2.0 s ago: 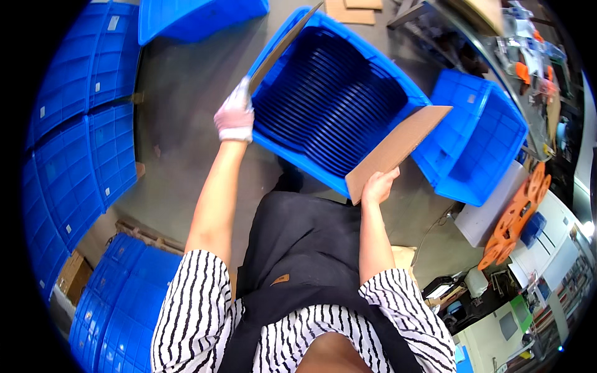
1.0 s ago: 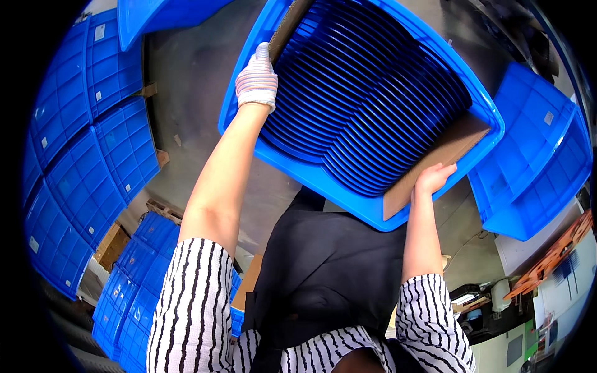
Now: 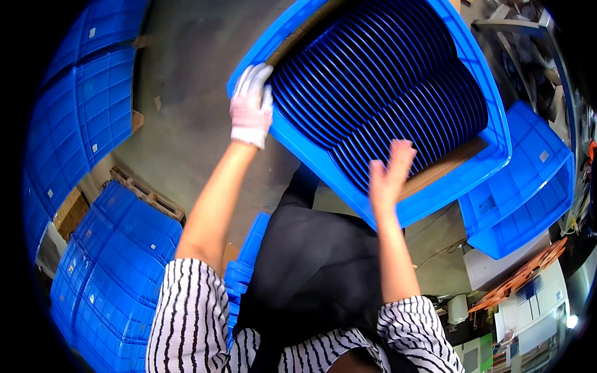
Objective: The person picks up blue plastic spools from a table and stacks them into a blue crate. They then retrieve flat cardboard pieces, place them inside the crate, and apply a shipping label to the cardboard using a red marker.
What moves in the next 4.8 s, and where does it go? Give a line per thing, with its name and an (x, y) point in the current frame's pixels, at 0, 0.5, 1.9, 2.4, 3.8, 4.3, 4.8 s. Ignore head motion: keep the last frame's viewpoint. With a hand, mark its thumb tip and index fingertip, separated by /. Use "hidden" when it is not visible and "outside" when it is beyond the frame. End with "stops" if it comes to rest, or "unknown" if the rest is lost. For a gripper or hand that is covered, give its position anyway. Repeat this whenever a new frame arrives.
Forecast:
white strip of labels: hidden hidden (583, 109) hidden (587, 124) (587, 121) (582, 115)
left hand: (270, 86)/(270, 67) (284, 121)/(265, 90) (569, 116)/(567, 102) (550, 145)/(547, 133) (580, 130)/(577, 120) (584, 123)/(577, 113) (582, 123)/(578, 113)
right hand: (373, 162)/(398, 141) (311, 147)/(307, 114) unknown

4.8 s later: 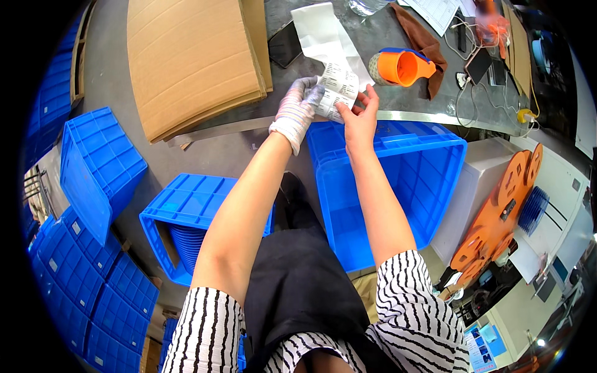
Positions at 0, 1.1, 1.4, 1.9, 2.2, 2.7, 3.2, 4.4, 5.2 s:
white strip of labels: (333, 63) (261, 322) (272, 357) outside outside outside outside (246, 368) outside
left hand: (323, 90)/(317, 81) (254, 334)/(250, 323) (270, 366)/(264, 357) outside outside outside outside outside/(273, 371) (170, 47)/(182, 47)
right hand: (337, 103)/(362, 87) (285, 348)/(286, 339) outside/(318, 365) outside outside/(336, 370) (330, 372)/(328, 366) (321, 365)/(321, 358) outside unknown

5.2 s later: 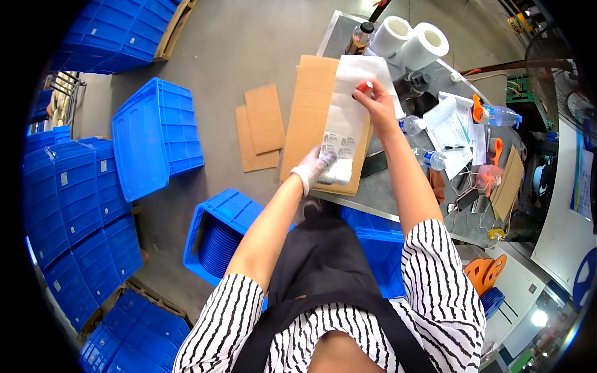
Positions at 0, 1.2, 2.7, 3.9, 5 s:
white strip of labels: (353, 117) (345, 120) (340, 113) stops
red marker: (363, 89) (347, 139) (330, 137) (331, 135) (343, 135)
right hand: (356, 97)/(359, 91) (343, 140)/(347, 135) (327, 139)/(331, 133) (330, 138)/(332, 132) (340, 138)/(343, 134)

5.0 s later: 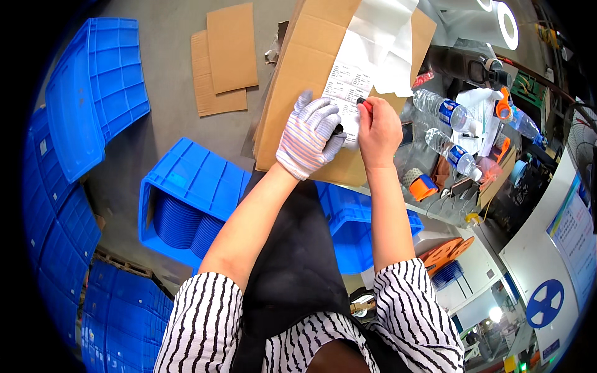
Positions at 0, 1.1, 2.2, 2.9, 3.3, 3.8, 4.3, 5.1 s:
blue crate filled with spools: (191, 200) (191, 200) (191, 200) (191, 200) (191, 200) (191, 200) (191, 200) (204, 224)
white strip of labels: (366, 67) (363, 67) (356, 83) (356, 83) (365, 81) (346, 89) (289, 140) (289, 140)
red marker: (366, 104) (390, 118) (379, 83) (376, 89) (339, 132) (294, 188) (259, 233) (260, 203)
small white label: hidden hidden (353, 79) (351, 78) (373, 96) (408, 129) (253, 234) (257, 211)
left hand: (339, 134)/(338, 118) (348, 141)/(340, 116) (342, 87)/(346, 61) (343, 85)/(344, 64) (357, 76)/(350, 60) (347, 68)/(343, 48) (256, 234)/(248, 231) (227, 211)/(211, 209)
right hand: (359, 108)/(367, 104) (385, 109)/(384, 102) (366, 86)/(372, 81) (363, 86)/(370, 85) (374, 87)/(372, 81) (406, 137)/(413, 140) (264, 228)/(243, 227) (261, 211)/(252, 200)

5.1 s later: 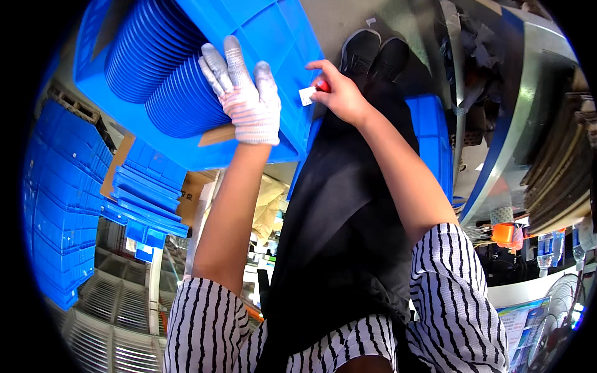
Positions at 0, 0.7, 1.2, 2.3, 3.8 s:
blue crate filled with spools: (196, 70) (198, 61) (168, 47) (124, 160) (158, 131)
red marker: (322, 85) (305, 88) (317, 92) (209, 227) (333, 183)
small white label: (307, 95) (294, 99) (305, 101) (199, 208) (312, 181)
left hand: (267, 65)/(232, 41) (261, 67)/(232, 42) (261, 68)/(238, 43) (173, 195)/(167, 179) (186, 102)/(140, 80)
right hand: (315, 98)/(310, 72) (299, 102)/(291, 66) (311, 106)/(307, 66) (202, 228)/(206, 208) (321, 179)/(340, 156)

